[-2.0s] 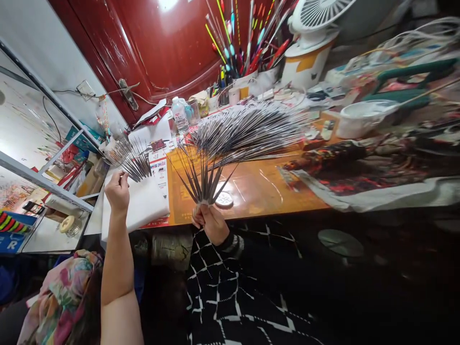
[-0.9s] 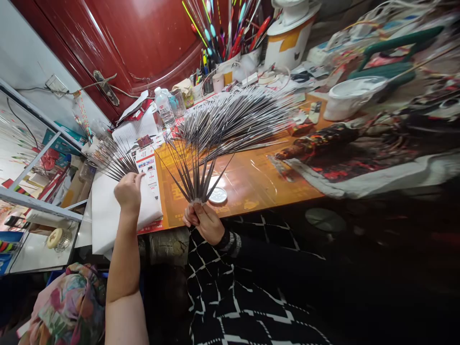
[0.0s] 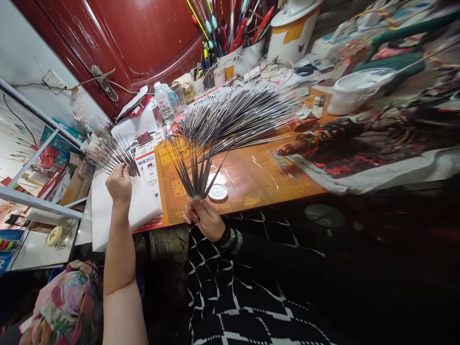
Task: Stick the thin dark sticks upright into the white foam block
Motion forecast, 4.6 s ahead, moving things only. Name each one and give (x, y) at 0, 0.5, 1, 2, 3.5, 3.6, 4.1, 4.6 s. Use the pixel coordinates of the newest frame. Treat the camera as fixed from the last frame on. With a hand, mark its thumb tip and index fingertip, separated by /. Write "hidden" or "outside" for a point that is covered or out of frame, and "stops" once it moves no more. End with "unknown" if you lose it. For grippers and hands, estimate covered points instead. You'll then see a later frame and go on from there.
thin dark stick: hidden hidden (174, 182) (120, 162) hidden hidden hidden hidden
left hand: (127, 165)/(128, 168) (132, 167)/(134, 169) (167, 184)/(169, 184) (126, 167)/(128, 171) (123, 170)/(125, 171) (126, 171)/(127, 171) (152, 181)/(152, 183) (128, 178)/(127, 179)

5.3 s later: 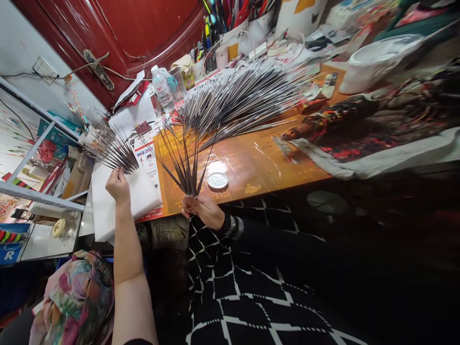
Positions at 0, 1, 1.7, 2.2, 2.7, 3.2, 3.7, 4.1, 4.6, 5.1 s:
thin dark stick: hidden (104, 168) (114, 171) hidden hidden hidden hidden hidden hidden hidden
thin dark stick: hidden hidden hidden (165, 188) (124, 155) (132, 155) (127, 152) (134, 154) hidden hidden
left hand: (120, 169)/(122, 170) (109, 171)/(111, 173) (122, 174)/(124, 177) (162, 186)/(163, 188) (131, 160)/(132, 161) (137, 160)/(139, 161) (133, 157)/(132, 161) (140, 160)/(141, 163) (157, 170)/(158, 173) (128, 160)/(129, 162)

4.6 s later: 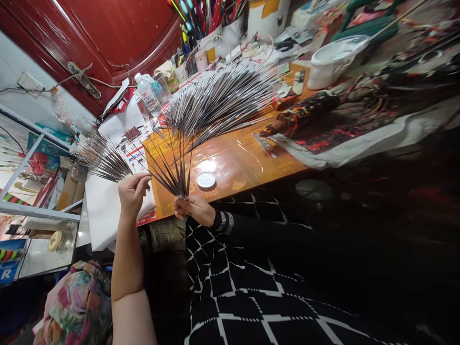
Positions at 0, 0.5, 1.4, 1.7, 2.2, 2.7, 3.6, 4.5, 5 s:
left hand: (147, 176)/(149, 178) (118, 168)/(119, 170) (122, 168)/(122, 170) (122, 168)/(123, 170) (123, 168)/(124, 171) (120, 167)/(121, 170) (124, 170)/(124, 171) (116, 173)/(117, 175) (118, 172)/(119, 172)

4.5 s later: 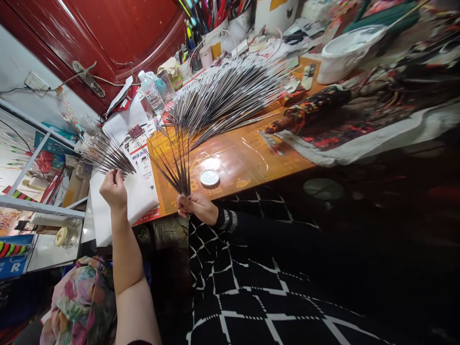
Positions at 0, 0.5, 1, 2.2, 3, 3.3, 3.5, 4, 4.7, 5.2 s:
bunch of thin dark sticks: (179, 175) (180, 175) (180, 176) (178, 178) (178, 177) (179, 181) (176, 182) (176, 183) (174, 184) (178, 185)
thin dark stick: hidden hidden hidden hidden hidden (167, 186) (166, 189) (104, 176) (117, 178) hidden
left hand: (119, 172)/(120, 173) (121, 170)/(122, 170) (125, 173)/(125, 172) (114, 174)/(116, 175) (124, 178)/(126, 179) (165, 188)/(167, 186) (170, 193)/(170, 192) (109, 176)/(111, 178) (127, 180)/(129, 182) (133, 187)/(136, 187)
right hand: (180, 198)/(180, 207) (182, 198)/(180, 208) (181, 199)/(180, 209) (181, 200)/(180, 209) (180, 201)/(179, 210) (180, 202)/(179, 211) (179, 203)/(179, 213) (179, 204)/(180, 213) (178, 207)/(180, 216) (179, 206)/(180, 217)

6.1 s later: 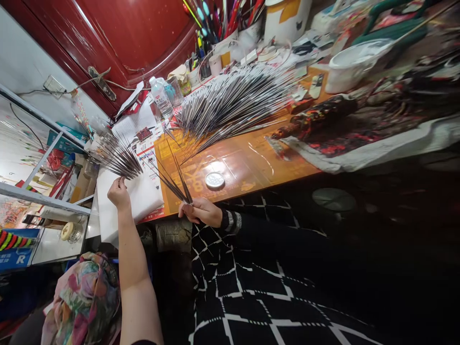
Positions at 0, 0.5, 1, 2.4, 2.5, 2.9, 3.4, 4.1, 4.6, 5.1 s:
thin dark stick: hidden (165, 189) (128, 163) hidden hidden hidden hidden hidden hidden hidden
thin dark stick: hidden hidden hidden (140, 176) (128, 164) (131, 162) hidden hidden hidden hidden
thin dark stick: hidden hidden hidden hidden hidden hidden (169, 184) (123, 167) (130, 169) hidden
left hand: (122, 178)/(123, 179) (165, 190)/(168, 192) (134, 166)/(135, 168) (141, 175)/(141, 176) (134, 168)/(135, 170) (136, 167)/(138, 168) (161, 184)/(163, 184) (129, 171)/(129, 171) (135, 174)/(135, 173) (167, 195)/(170, 193)

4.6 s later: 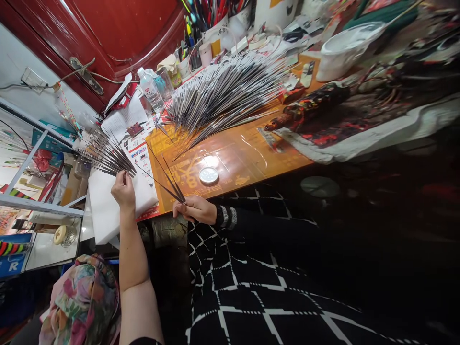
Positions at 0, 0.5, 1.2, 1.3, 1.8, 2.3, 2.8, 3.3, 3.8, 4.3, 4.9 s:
bunch of thin dark sticks: (173, 188) (171, 185) (167, 187) (168, 188) (167, 188) (162, 199) (166, 196) (164, 196) hidden hidden hidden
thin dark stick: hidden (163, 190) (114, 170) (115, 170) (117, 173) hidden hidden hidden hidden hidden hidden
thin dark stick: hidden hidden hidden hidden hidden (143, 193) (112, 172) (111, 173) hidden hidden hidden
thin dark stick: hidden hidden hidden hidden hidden hidden hidden hidden (163, 200) (120, 164) (129, 159)
left hand: (126, 173)/(127, 172) (160, 195)/(164, 192) (119, 173)/(120, 172) (122, 174)/(122, 173) (125, 177)/(125, 177) (144, 192)/(145, 193) (118, 176)/(120, 175) (117, 178)/(120, 178) (165, 206)/(170, 202) (125, 168)/(126, 168) (134, 168)/(135, 167)
right hand: (176, 206)/(176, 217) (174, 206)/(175, 217) (174, 206)/(175, 217) (175, 206)/(175, 217) (174, 206)/(175, 217) (171, 210)/(174, 219) (172, 208)/(173, 219) (171, 209)/(173, 218) (170, 211)/(173, 219) (168, 213)/(170, 217) (167, 210)/(165, 214)

